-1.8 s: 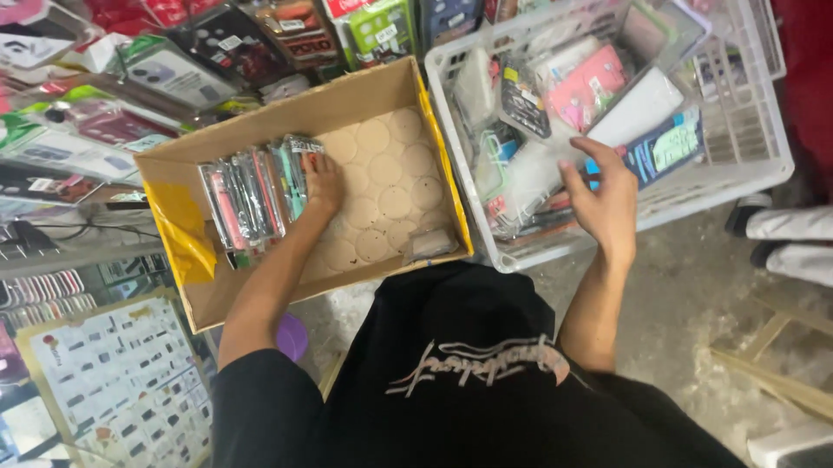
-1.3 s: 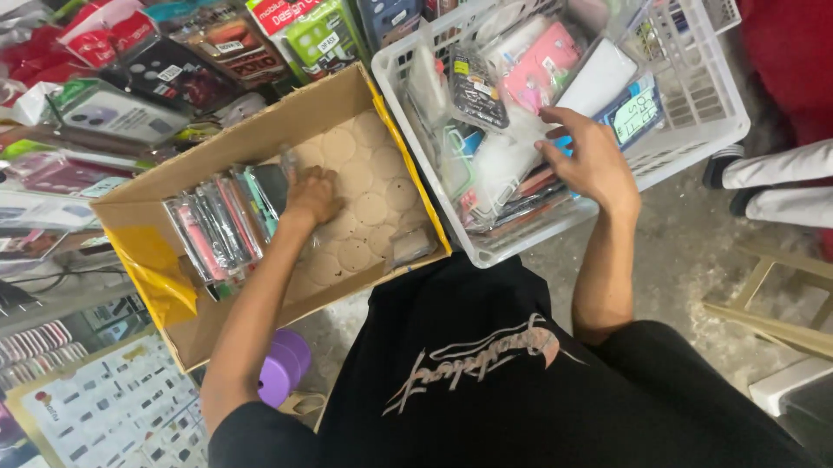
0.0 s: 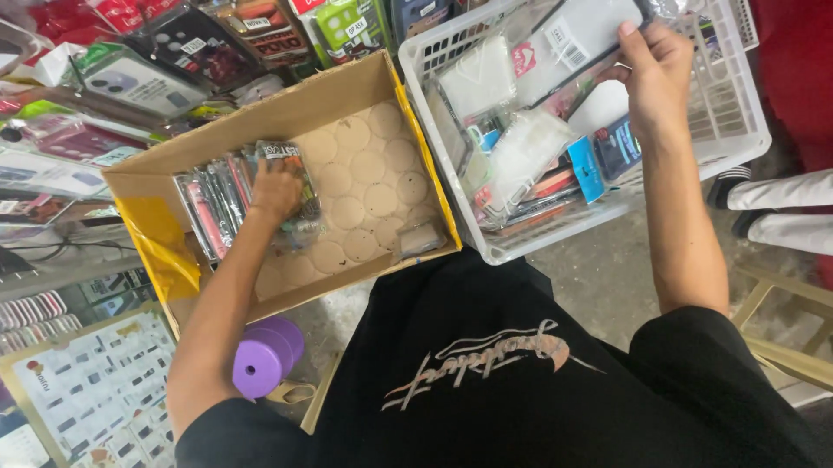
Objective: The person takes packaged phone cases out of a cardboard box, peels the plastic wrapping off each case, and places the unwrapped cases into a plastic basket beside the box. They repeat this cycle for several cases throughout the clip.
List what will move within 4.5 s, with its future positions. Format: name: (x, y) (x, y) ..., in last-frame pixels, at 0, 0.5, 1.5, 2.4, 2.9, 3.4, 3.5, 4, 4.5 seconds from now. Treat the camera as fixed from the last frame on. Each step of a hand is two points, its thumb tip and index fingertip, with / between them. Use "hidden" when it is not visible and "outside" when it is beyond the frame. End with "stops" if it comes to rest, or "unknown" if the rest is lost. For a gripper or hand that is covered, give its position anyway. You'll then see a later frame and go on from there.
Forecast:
black phone case: (575, 39) (621, 37) (395, 175) (326, 104) (333, 137) (344, 157) (354, 168) (384, 106) (333, 124)
clear plastic sleeve with barcode: (573, 39) (621, 37) (394, 159) (314, 93) (288, 104) (252, 102) (223, 97) (281, 101) (277, 68)
white foam insert: (575, 39) (621, 37) (395, 175) (326, 104) (333, 137) (344, 157) (354, 168) (384, 106) (333, 124)
packaged dark case with colorful lettering: (286, 182) (284, 181) (265, 202) stops
left hand: (298, 187)/(297, 184) (305, 197)/(302, 181) (347, 163)/(417, 149) (258, 138)/(334, 60) (241, 133)/(311, 64) (213, 124)/(279, 60) (193, 125)/(242, 55) (272, 123)/(282, 65) (269, 126)/(355, 74)
right hand: (629, 23)/(619, 46) outside/(704, 25) (425, 128)/(436, 84) (398, 184)/(386, 182) (401, 186)/(400, 191) (406, 193)/(402, 203) (419, 199)/(413, 203) (444, 174)/(432, 172) (412, 187)/(407, 218)

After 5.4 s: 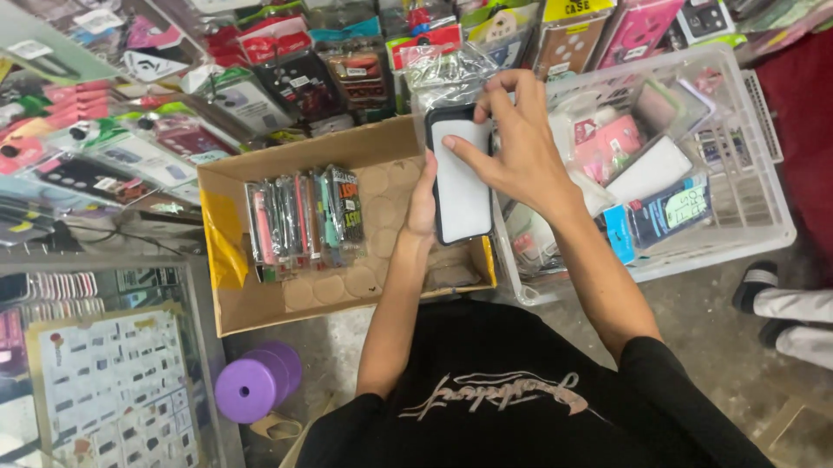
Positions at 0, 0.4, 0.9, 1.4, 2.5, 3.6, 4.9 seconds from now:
black phone case: (459, 174) (448, 174) (449, 177) (436, 172) (429, 176) (462, 172) (446, 156)
clear plastic sleeve with barcode: (449, 97) (434, 95) (434, 96) (419, 92) (414, 98) (446, 89) (422, 115)
white foam insert: (459, 178) (449, 178) (450, 190) (448, 214) (521, 163) (460, 172) (446, 156)
left hand: (428, 154)/(466, 143) (415, 152)/(455, 137) (412, 157)/(455, 149) (398, 158)/(445, 150) (388, 155)/(444, 146) (430, 157)/(465, 142) (450, 186)/(446, 163)
right hand: (452, 142)/(481, 116) (446, 150)/(458, 107) (455, 161)/(468, 137) (471, 199)/(471, 186) (544, 125)/(548, 108) (458, 125)/(477, 97) (468, 170)/(473, 172)

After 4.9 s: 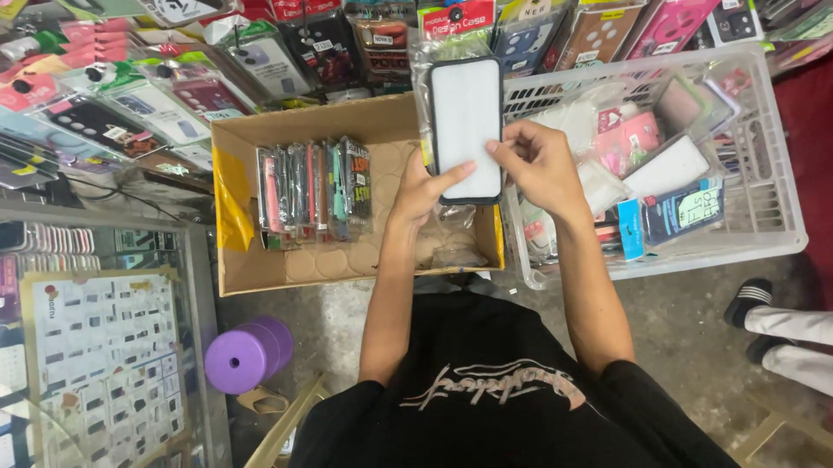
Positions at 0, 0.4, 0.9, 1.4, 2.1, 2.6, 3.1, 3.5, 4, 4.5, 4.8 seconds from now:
black phone case: (466, 130) (470, 124) (458, 109) (458, 118) (465, 124) (478, 131) (534, 111) (475, 198) (465, 202) (461, 188) (455, 183)
clear plastic sleeve with barcode: (445, 85) (437, 95) (427, 77) (431, 81) (445, 84) (456, 85) (421, 117) (375, 96) (379, 92) (381, 92) (372, 95)
white foam insert: (466, 130) (470, 124) (458, 109) (458, 118) (465, 124) (478, 131) (534, 111) (475, 198) (465, 202) (461, 188) (455, 183)
left hand: (467, 162)/(464, 139) (471, 171)/(465, 141) (470, 159)/(462, 135) (469, 159)/(462, 136) (471, 164)/(466, 141) (476, 173)/(473, 147) (428, 136)/(439, 111) (374, 118)/(395, 71) (386, 117)/(404, 74) (391, 112)/(389, 58) (379, 115)/(419, 75)
right hand: (488, 147)/(492, 149) (498, 145)/(493, 140) (487, 165)/(486, 157) (488, 159)/(489, 158) (495, 140)/(500, 142) (505, 121)/(510, 114) (556, 102)/(566, 87) (483, 178)/(479, 153) (475, 194)/(476, 164) (472, 179)/(477, 153) (479, 180)/(475, 154)

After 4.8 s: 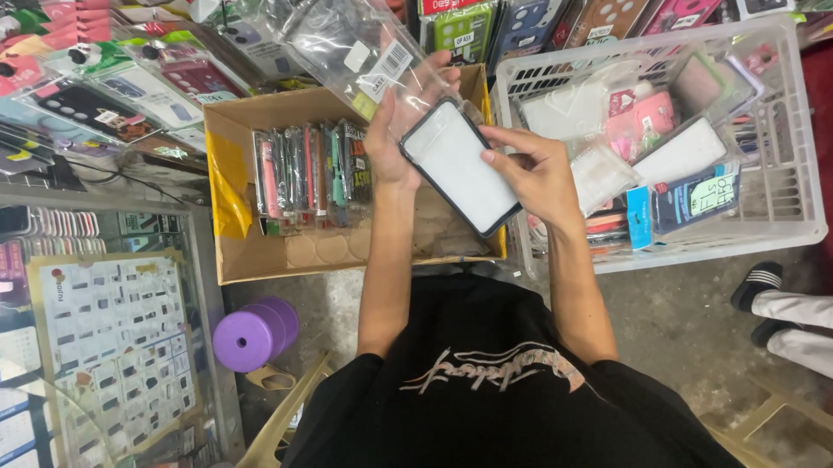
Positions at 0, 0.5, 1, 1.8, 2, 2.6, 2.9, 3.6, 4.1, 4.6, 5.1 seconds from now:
black phone case: (461, 165) (463, 169) (457, 168) (489, 173) (484, 172) (487, 170) (500, 169) (477, 178) (471, 176) (468, 178) (465, 182)
clear plastic sleeve with barcode: (374, 70) (369, 73) (363, 75) (370, 85) (384, 88) (404, 102) (407, 107) (406, 104) (404, 97) (401, 98) (388, 96)
white foam insert: (461, 165) (463, 169) (457, 168) (490, 164) (486, 164) (487, 156) (485, 160) (479, 167) (476, 172) (469, 169) (465, 180)
left hand: (381, 91)/(424, 48) (386, 112)/(412, 51) (382, 100)/(417, 54) (383, 99)/(413, 73) (406, 108)/(422, 78) (420, 117)/(447, 102) (420, 116)/(459, 104) (427, 116)/(453, 108) (428, 114)/(450, 105) (422, 114)/(445, 104) (388, 111)/(422, 91)
right hand: (486, 162)/(483, 134) (493, 153)/(489, 134) (489, 149)/(486, 129) (486, 210)/(495, 145) (485, 206)/(488, 143) (490, 196)/(492, 143) (510, 183)/(494, 147) (478, 204)/(467, 154) (469, 200)/(464, 154) (465, 204)/(461, 157) (472, 225)/(461, 171)

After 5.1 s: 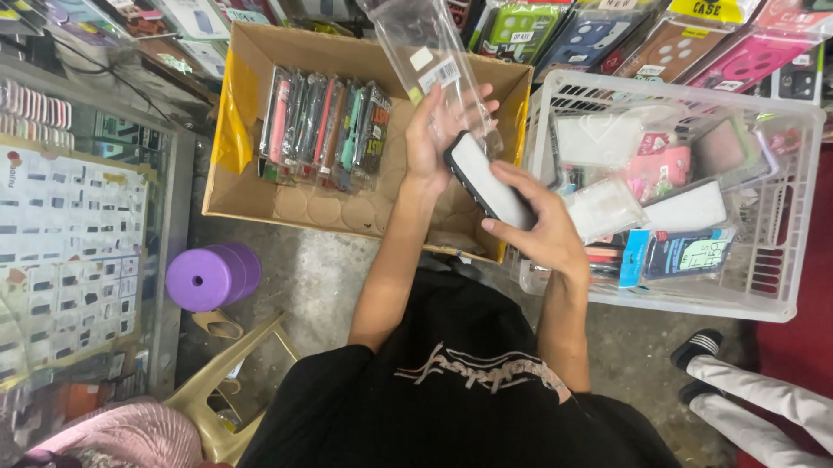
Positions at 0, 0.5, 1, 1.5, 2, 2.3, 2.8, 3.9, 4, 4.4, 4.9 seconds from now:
black phone case: (491, 182) (493, 170) (485, 163) (501, 152) (486, 151) (499, 137) (500, 109) (507, 100) (506, 99) (504, 104) (501, 105)
clear plastic sleeve with barcode: (435, 73) (417, 64) (452, 61) (484, 79) (456, 74) (492, 93) (496, 89) (506, 93) (505, 93) (501, 98) (499, 99)
white foam insert: (492, 179) (493, 170) (485, 163) (501, 152) (486, 151) (499, 137) (500, 109) (507, 100) (506, 99) (504, 104) (501, 105)
left hand: (431, 88)/(470, 78) (406, 76)/(451, 50) (457, 100)/(472, 65) (481, 121)/(489, 77) (440, 95)/(488, 83) (483, 118)/(531, 120) (486, 123)/(528, 120) (504, 142)/(526, 140) (504, 145)/(522, 137) (503, 141)/(506, 125) (503, 137)/(510, 123)
right hand: (486, 226)/(490, 170) (483, 218)/(505, 156) (469, 205)/(501, 148) (478, 195)/(518, 136) (485, 241)/(485, 196) (491, 220)/(491, 180) (502, 192)/(497, 166) (507, 182)/(510, 166) stops

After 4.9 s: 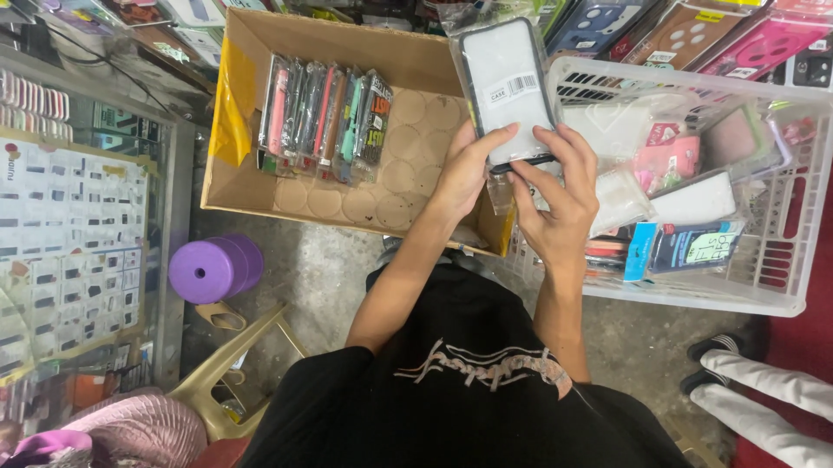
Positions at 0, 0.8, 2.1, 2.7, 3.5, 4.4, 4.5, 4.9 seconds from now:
black phone case: (508, 94) (497, 82) (518, 92) (526, 93) (518, 95) (526, 86) (513, 81) (514, 70)
clear plastic sleeve with barcode: (505, 87) (496, 77) (518, 87) (526, 88) (518, 89) (528, 71) (513, 68) (514, 46)
white foam insert: (508, 94) (497, 82) (518, 92) (526, 93) (518, 95) (526, 86) (513, 81) hidden
left hand: (509, 127)/(516, 112) (507, 140)/(499, 95) (491, 177)/(502, 112) (512, 170)/(508, 118) (512, 169)/(508, 117) (520, 169)/(518, 109) (515, 160)/(507, 102) (521, 148)/(502, 81)
right hand: (512, 177)/(517, 162) (515, 168)/(526, 154) (537, 164)/(547, 148) (540, 163)/(554, 147) (542, 163)/(555, 145) (543, 157)/(562, 132) (544, 155)/(590, 113) (506, 174)/(536, 116)

